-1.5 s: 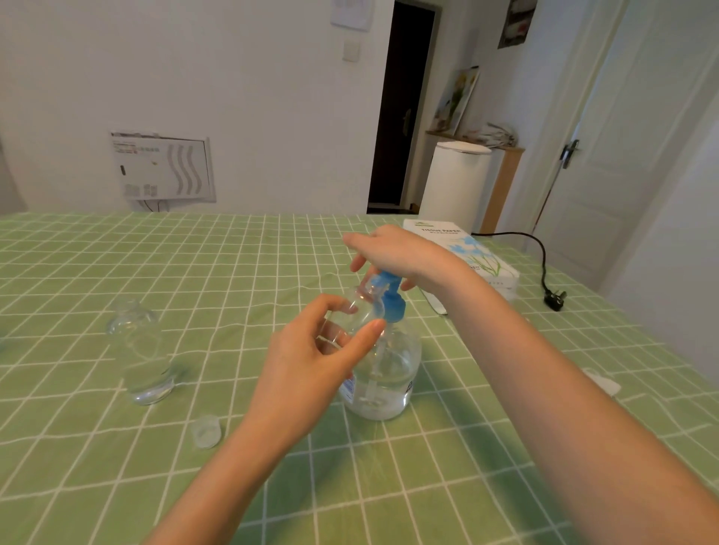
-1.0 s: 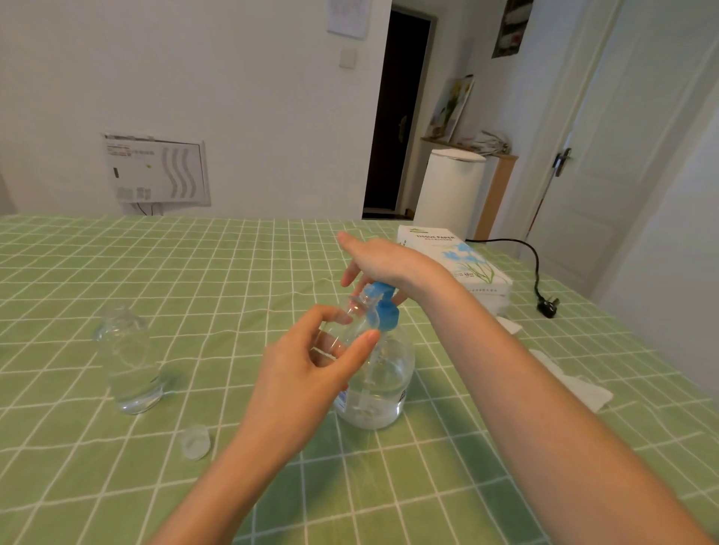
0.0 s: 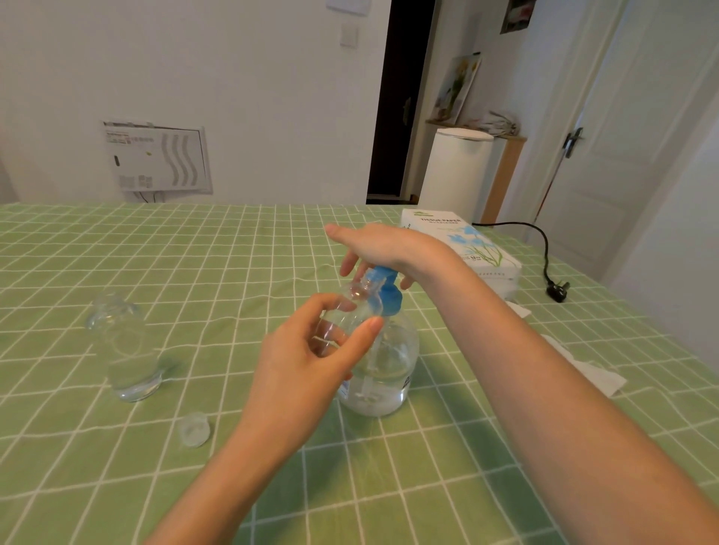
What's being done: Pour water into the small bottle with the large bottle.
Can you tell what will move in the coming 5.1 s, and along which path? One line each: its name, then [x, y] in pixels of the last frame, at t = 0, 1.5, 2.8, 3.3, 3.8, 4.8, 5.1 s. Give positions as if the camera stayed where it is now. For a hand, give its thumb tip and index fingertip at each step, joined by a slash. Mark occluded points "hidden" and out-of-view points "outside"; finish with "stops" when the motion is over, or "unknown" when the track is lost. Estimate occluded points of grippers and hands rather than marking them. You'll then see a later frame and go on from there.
right hand: [326, 222]/[342, 254] [325, 229]/[337, 257] [337, 249]/[344, 252] [330, 272]/[339, 270] [336, 255]/[343, 252] [337, 252]/[344, 256] [337, 264]/[345, 266]

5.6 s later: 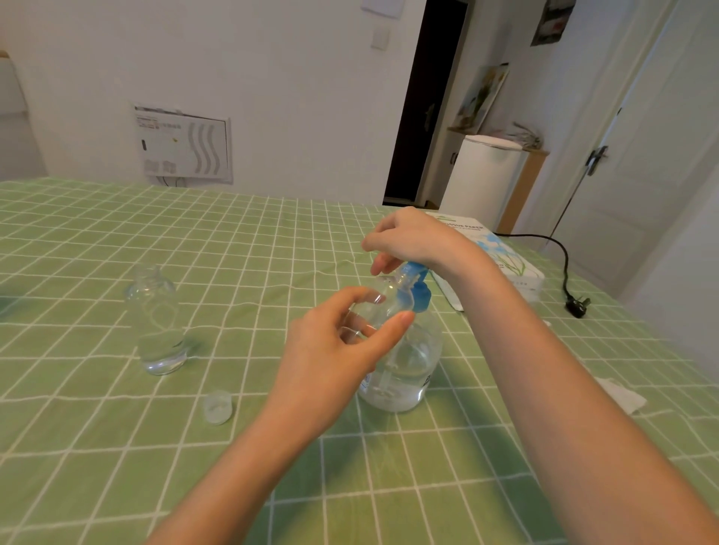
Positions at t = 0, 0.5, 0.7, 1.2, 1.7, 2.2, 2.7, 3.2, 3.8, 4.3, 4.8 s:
left hand: [414, 316]/[397, 296] [412, 324]/[393, 306] [416, 317]/[401, 296] [413, 324]/[397, 305] [414, 319]/[399, 298] [412, 325]/[397, 308] [414, 320]/[398, 300] [412, 321]/[398, 303] [413, 330]/[398, 312] [411, 328]/[400, 314] [413, 321]/[398, 302]
right hand: [362, 244]/[372, 247] [358, 259]/[359, 260] [357, 237]/[360, 238] [359, 246]/[353, 253] [366, 239]/[361, 248] [365, 254]/[371, 258] [364, 246]/[372, 249] [364, 240]/[366, 245] [360, 254]/[368, 256] [356, 261]/[367, 261] [361, 244]/[368, 248]

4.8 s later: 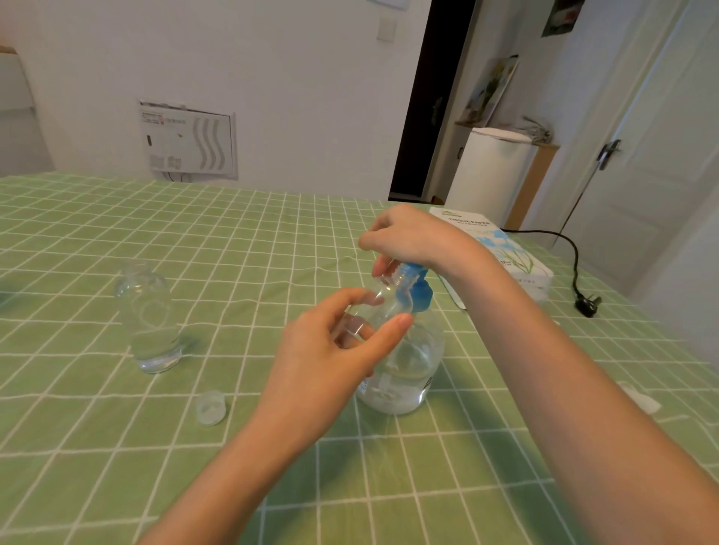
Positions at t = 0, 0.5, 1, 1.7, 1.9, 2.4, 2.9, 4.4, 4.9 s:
left hand: [412, 322]/[397, 300] [414, 324]/[399, 306] [411, 328]/[399, 310] [414, 328]/[403, 308] [410, 329]/[397, 312] [416, 321]/[402, 305] [413, 329]/[403, 316] [420, 322]/[408, 313] [415, 320]/[405, 309]
right hand: [361, 240]/[369, 243] [360, 245]/[369, 246] [360, 254]/[370, 257] [362, 248]/[369, 257] [359, 252]/[367, 261] [362, 242]/[367, 249] [361, 249]/[368, 259] [358, 249]/[366, 261] [360, 238]/[369, 246]

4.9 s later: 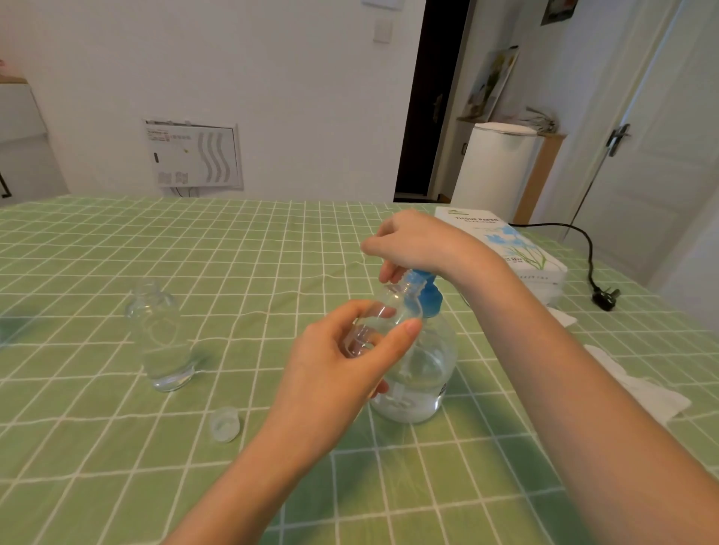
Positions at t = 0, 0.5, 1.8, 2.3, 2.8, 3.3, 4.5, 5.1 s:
right hand: [366, 244]/[376, 252] [363, 255]/[373, 268] [361, 263]/[372, 267] [363, 246]/[370, 252] [362, 257]/[374, 261] [365, 249]/[373, 257] [365, 254]/[376, 261] [359, 241]/[370, 266]

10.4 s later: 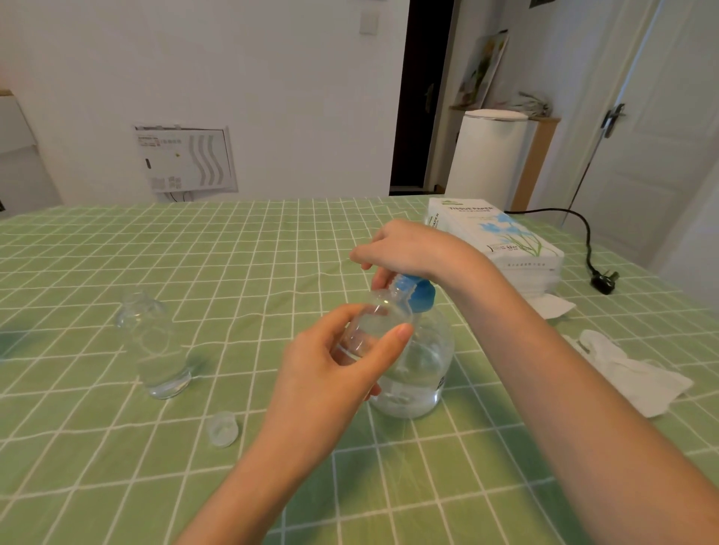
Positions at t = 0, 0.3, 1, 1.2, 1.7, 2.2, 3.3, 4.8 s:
right hand: [350, 252]/[363, 266] [349, 245]/[363, 259] [351, 246]/[364, 266] [350, 237]/[362, 250] [354, 256]/[364, 267] [353, 247]/[365, 257] [352, 257]/[364, 265] [351, 251]/[366, 258]

